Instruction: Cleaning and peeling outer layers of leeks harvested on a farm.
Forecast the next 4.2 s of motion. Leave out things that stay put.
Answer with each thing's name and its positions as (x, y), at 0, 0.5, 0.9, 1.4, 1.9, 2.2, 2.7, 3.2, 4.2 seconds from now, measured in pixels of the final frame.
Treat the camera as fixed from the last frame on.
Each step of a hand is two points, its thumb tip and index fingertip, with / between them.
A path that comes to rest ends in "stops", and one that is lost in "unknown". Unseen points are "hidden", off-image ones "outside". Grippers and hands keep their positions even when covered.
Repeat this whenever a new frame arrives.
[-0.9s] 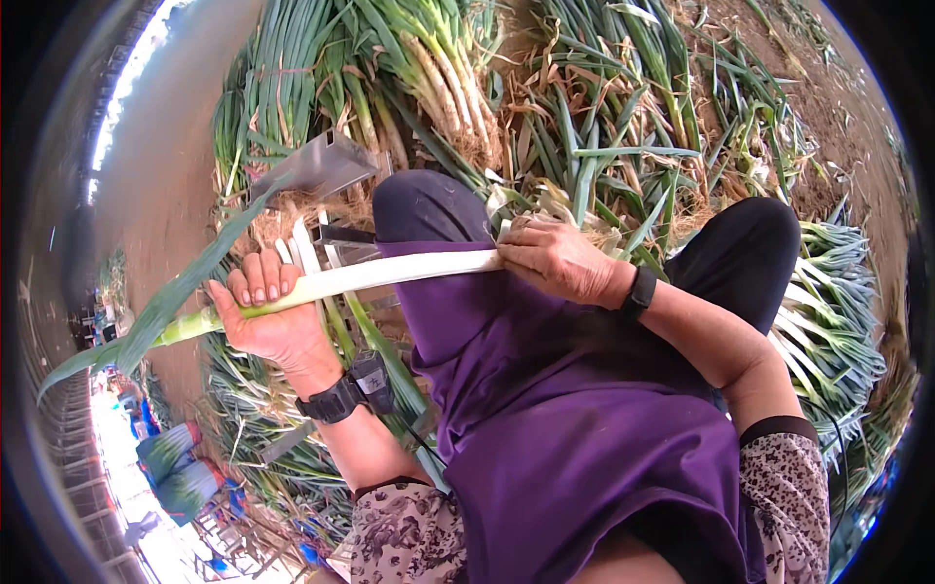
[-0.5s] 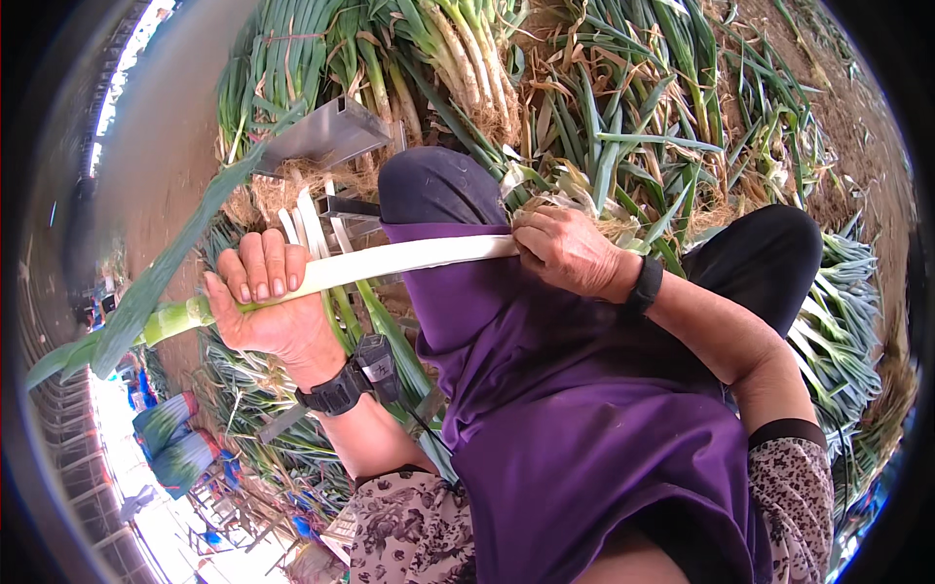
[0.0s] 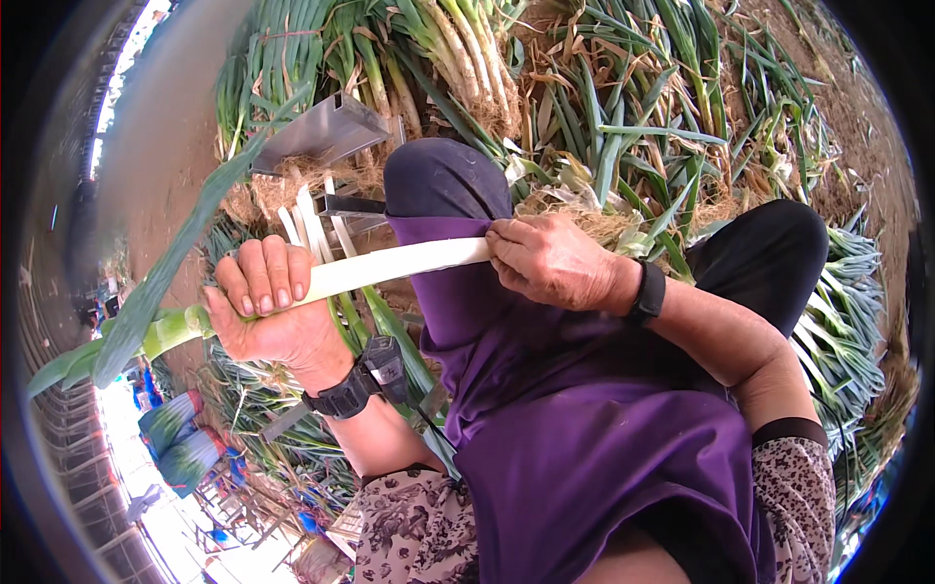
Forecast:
long leek with white stalk and green leaves: (321, 280) (325, 290) (349, 295) (358, 286) (325, 268) (337, 263) (348, 268) (311, 236) outside
left hand: (203, 294)/(247, 317) (188, 321)/(244, 319) (196, 353)/(259, 335) (196, 332)/(260, 342) (182, 261)/(227, 302) (224, 248)/(257, 295) (243, 237)/(276, 279) (211, 211)/(236, 249) unknown
right hand: (510, 264)/(503, 248) (512, 248)/(510, 243) (514, 248)/(508, 240) (584, 208)/(589, 202) (523, 249)/(526, 226) (588, 193)/(596, 198) (548, 232)/(562, 234) (543, 235)/(538, 173) (549, 201)/(546, 152)

